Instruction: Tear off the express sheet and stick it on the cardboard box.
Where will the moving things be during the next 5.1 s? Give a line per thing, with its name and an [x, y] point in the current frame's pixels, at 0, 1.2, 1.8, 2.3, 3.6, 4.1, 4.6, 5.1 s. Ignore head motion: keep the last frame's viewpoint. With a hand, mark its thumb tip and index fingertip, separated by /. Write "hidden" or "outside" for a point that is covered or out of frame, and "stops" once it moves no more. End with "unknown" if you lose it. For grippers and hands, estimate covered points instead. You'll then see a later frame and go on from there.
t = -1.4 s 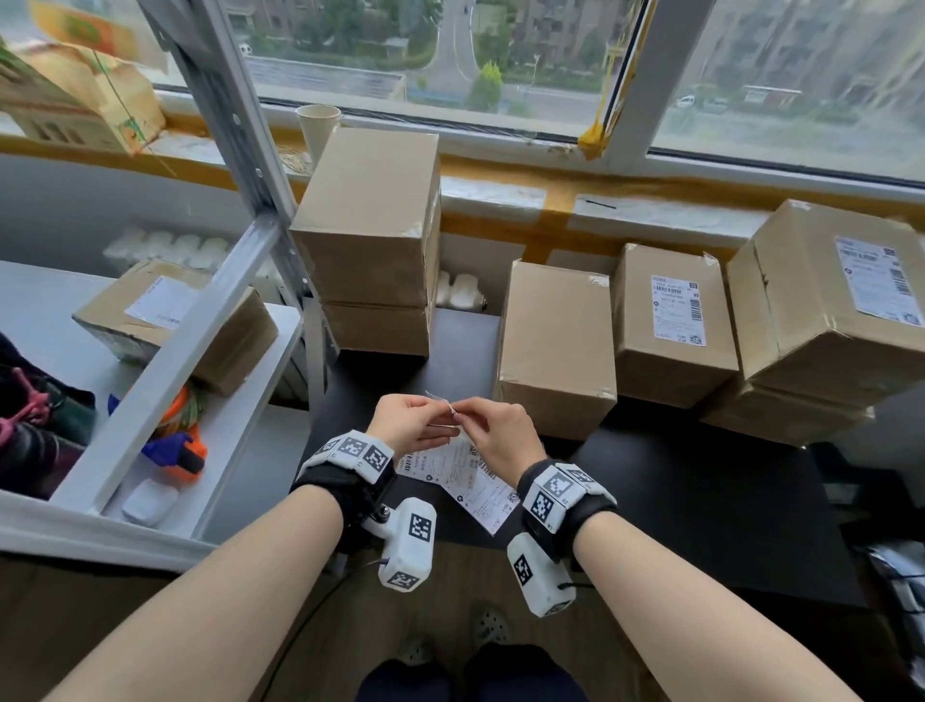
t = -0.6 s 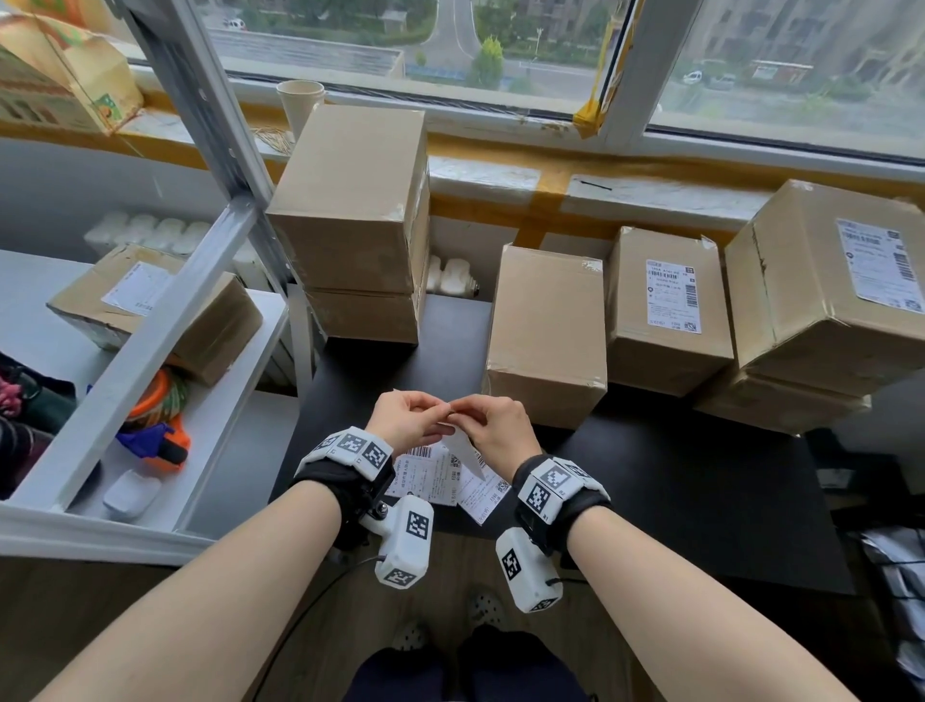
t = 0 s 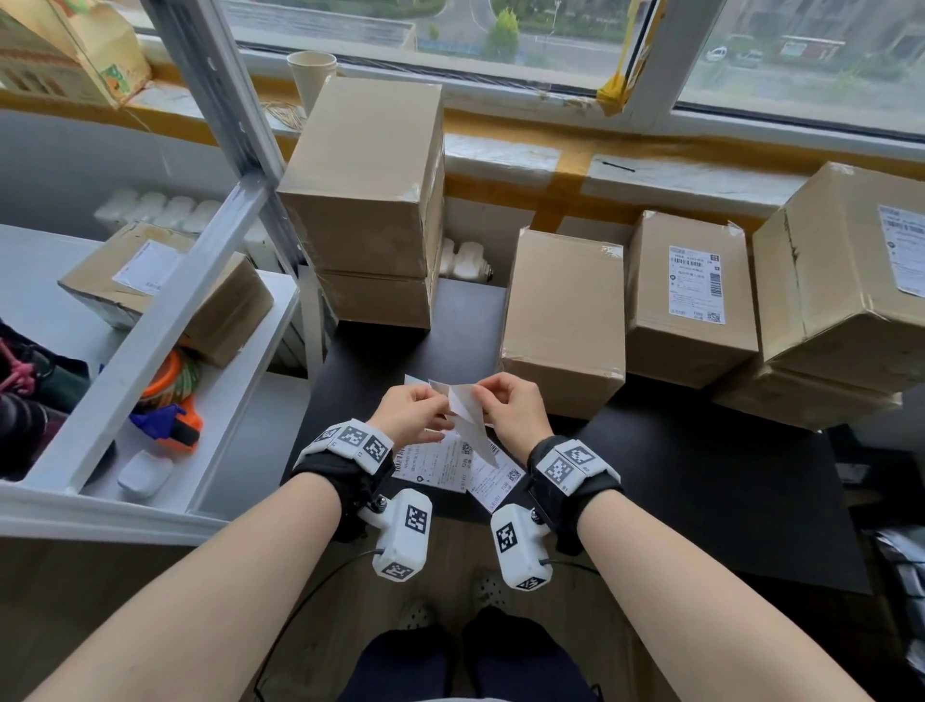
printed express label: [470, 417] [500, 383] [530, 365] [506, 384] [503, 346] [481, 330] [508, 329] [562, 300]
white backing paper: [431, 394] [439, 425] [429, 428] [410, 465] stops
left hand: [446, 404]/[447, 409] [395, 434]/[396, 431] [396, 430]/[397, 428] [465, 407]/[479, 367] [506, 350]/[503, 336] [489, 360]/[478, 341] [487, 303]/[491, 303] [537, 304]/[534, 270]
right hand: [471, 390]/[469, 395] [542, 356]/[535, 366] [571, 352]/[566, 359] [533, 358]/[526, 372] [530, 320]/[520, 333] [498, 332]/[478, 351] [539, 328]/[549, 330] [583, 303]/[584, 314]

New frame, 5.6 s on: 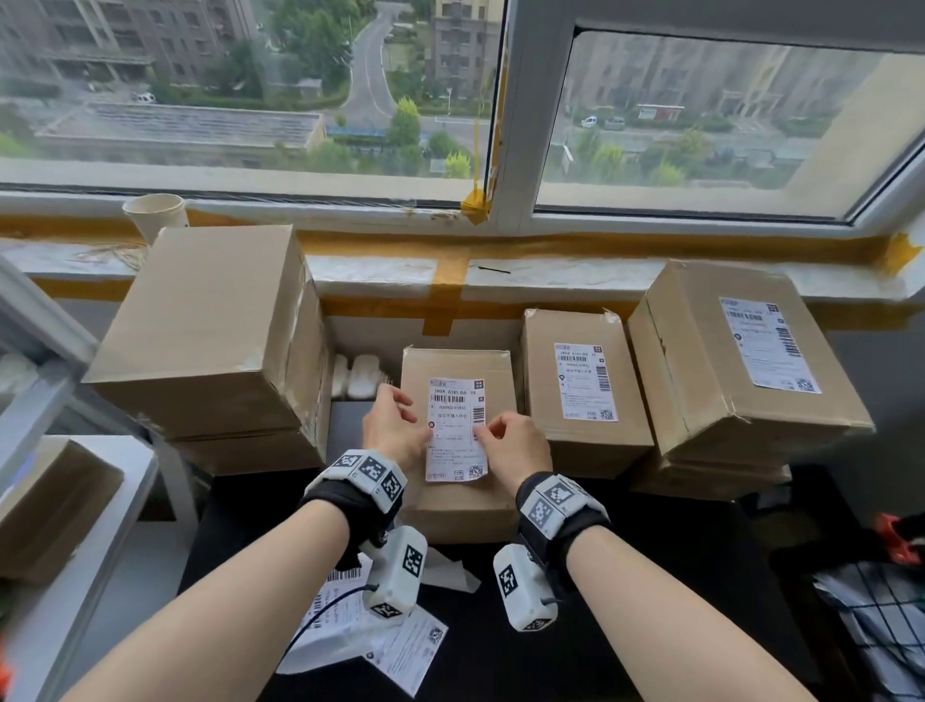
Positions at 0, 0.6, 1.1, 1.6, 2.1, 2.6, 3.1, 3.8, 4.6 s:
left hand: [429, 427]/[411, 405] [433, 424]/[425, 410] [439, 468]/[430, 411] [436, 482]/[429, 412] [433, 488]/[424, 412] [432, 485]/[418, 414] [433, 486]/[419, 414] [434, 487]/[420, 413] [433, 464]/[399, 410]
right hand: [476, 421]/[484, 435] [476, 421]/[491, 432] [433, 427]/[432, 394] [469, 432]/[470, 399] [468, 491]/[461, 449] [438, 507]/[434, 464] [489, 502]/[482, 464] [458, 418]/[455, 387] [496, 479]/[495, 443]

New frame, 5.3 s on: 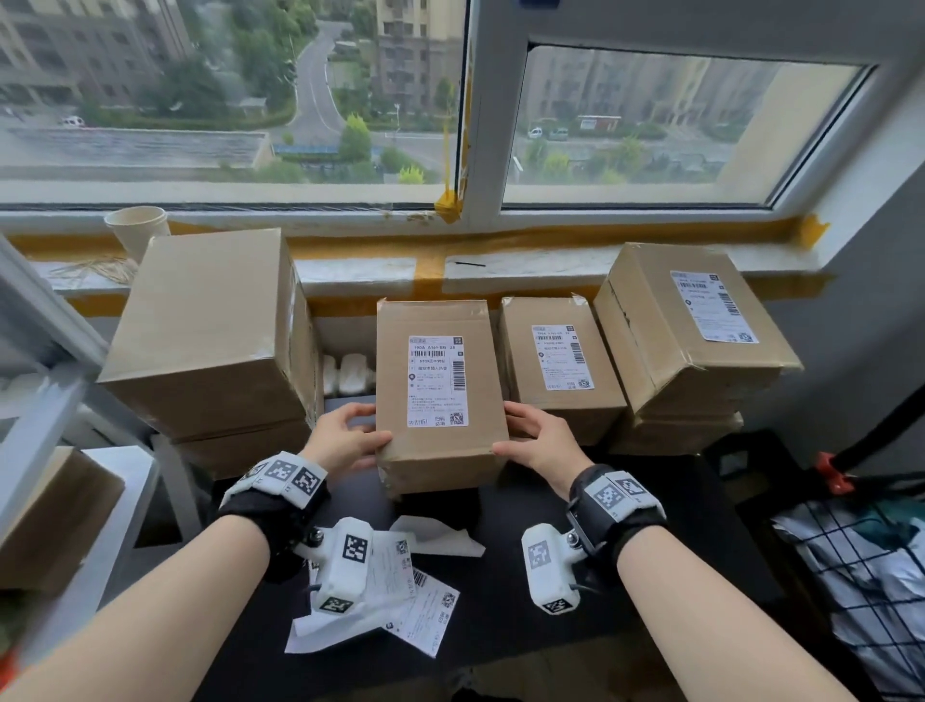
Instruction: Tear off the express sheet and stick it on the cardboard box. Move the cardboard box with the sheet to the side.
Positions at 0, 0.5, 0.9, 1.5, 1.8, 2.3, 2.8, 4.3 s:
cardboard box: [439, 394] [519, 317] [566, 317] [576, 325] [586, 321] stops
cardboard box: [212, 330] [212, 330] [212, 330] [212, 330] [212, 330] [212, 330] [207, 331] [424, 407]
printed express label: [437, 381] [522, 294] [574, 297] [586, 295] stops
left hand: [389, 436]/[384, 412] [464, 360]/[463, 321] [539, 347]/[528, 320] [555, 344]/[539, 316] [500, 323]/[496, 297] [223, 355]/[224, 337] [126, 375]/[115, 355] [390, 455]/[367, 435]
right hand: [494, 453]/[500, 407] [577, 374]/[590, 333] [586, 346]/[609, 314] [605, 340]/[610, 319] [553, 329]/[553, 313] [324, 344]/[332, 320] [247, 344]/[279, 312] [472, 442]/[476, 405]

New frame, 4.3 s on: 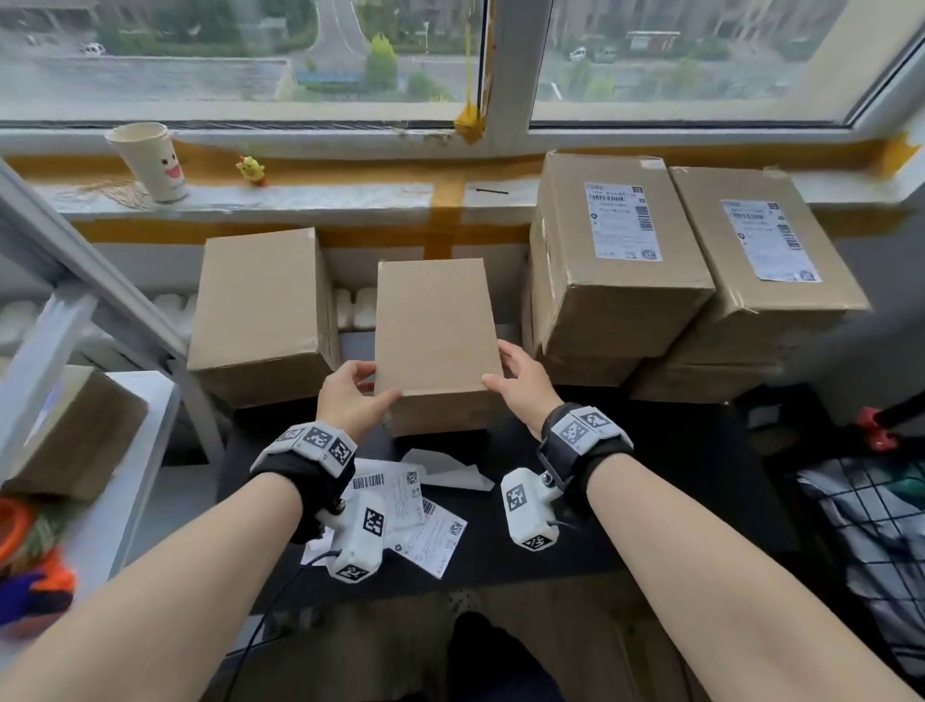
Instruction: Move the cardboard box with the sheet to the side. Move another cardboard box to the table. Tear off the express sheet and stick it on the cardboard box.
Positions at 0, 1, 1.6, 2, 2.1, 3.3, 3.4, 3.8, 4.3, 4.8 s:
printed express label: [384, 492] [384, 492] [380, 498] [376, 495] [379, 487] [312, 460] [317, 459] [331, 506] [333, 506] [344, 495]
left hand: [400, 389]/[377, 368] [324, 541]/[338, 522] [330, 561]/[341, 530] [315, 562]/[331, 535] [299, 561]/[322, 531] [303, 471]/[301, 487] [309, 469]/[309, 486] [329, 455]/[334, 465] [339, 461]/[339, 469] [332, 494]/[318, 502]
right hand: [484, 379]/[491, 342] [414, 492]/[406, 458] [410, 505]/[423, 482] [410, 484]/[413, 480] [411, 474]/[410, 474] [335, 469]/[337, 449] [318, 474]/[322, 466] [325, 471]/[329, 459] [337, 476]/[335, 463] [362, 462]/[359, 473]

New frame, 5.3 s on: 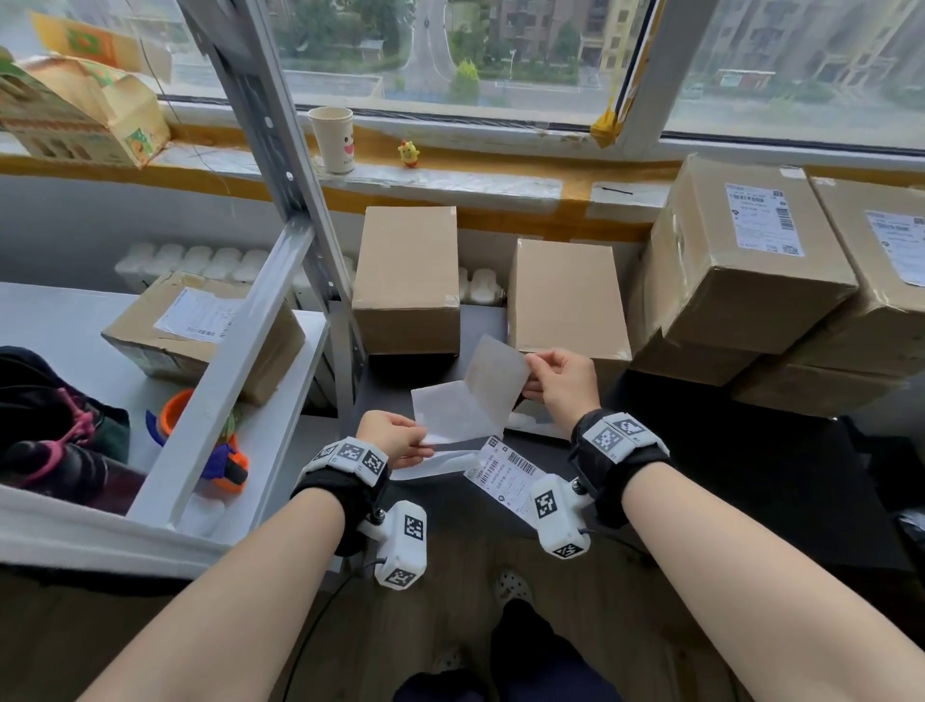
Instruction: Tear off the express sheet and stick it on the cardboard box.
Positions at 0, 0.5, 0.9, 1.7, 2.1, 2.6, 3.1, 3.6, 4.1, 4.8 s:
printed express label: [497, 379] [527, 362] [514, 367] [535, 315] [530, 316] [557, 298] [571, 293] stops
white backing paper: [449, 412] [432, 434] [443, 426] [457, 431] stops
left hand: [423, 429]/[421, 428] [391, 450]/[397, 446] [412, 415]/[418, 408] [525, 344]/[516, 336] [520, 310]/[518, 311] [544, 302]/[544, 296] [551, 302]/[534, 284] [553, 296]/[541, 280] [552, 300]/[539, 283] [547, 345]/[523, 295]
right hand: [528, 356]/[524, 363] [561, 341]/[557, 347] [544, 343]/[543, 351] [554, 310]/[530, 331] [571, 302]/[567, 307] [574, 312]/[581, 307] [590, 296]/[598, 299] [587, 298]/[598, 296] [593, 292]/[606, 287] [550, 290]/[546, 268]

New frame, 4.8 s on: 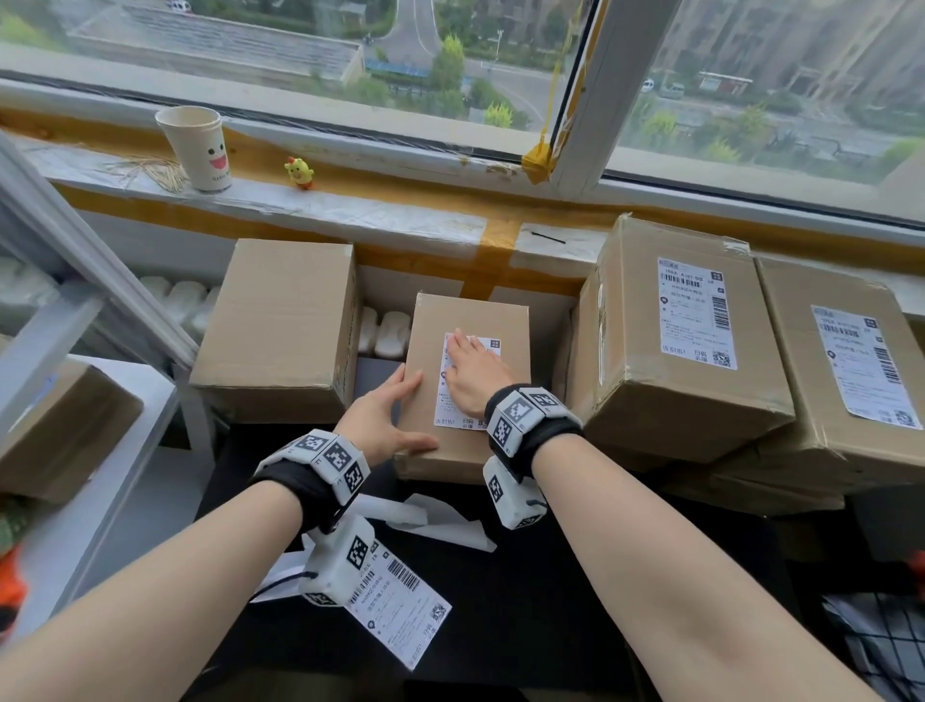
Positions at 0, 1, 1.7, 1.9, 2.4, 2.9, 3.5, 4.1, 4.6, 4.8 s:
cardboard box: [464, 385] [464, 385] [464, 385] [464, 385] [464, 385] [465, 391] [473, 377] [471, 530] [614, 652] [670, 636]
printed express label: [465, 382] [465, 382] [465, 382] [465, 382] [465, 382] [469, 384] [475, 376] [474, 543] [635, 667] [692, 650]
left hand: [436, 442]/[418, 370] [435, 444]/[419, 371] [435, 443]/[419, 370] [436, 442]/[419, 370] [435, 442]/[419, 372] [435, 442]/[406, 383] [400, 418]/[405, 382] [371, 570]/[388, 515] [530, 681]/[541, 610] [595, 682]/[596, 604]
right hand: [450, 366]/[452, 333] [490, 461]/[485, 417] [469, 374]/[476, 335] [445, 365]/[448, 329] [445, 443]/[436, 400] [491, 432]/[515, 388] [528, 456]/[545, 398] [528, 663]/[556, 571] outside/[706, 695] outside/[755, 668]

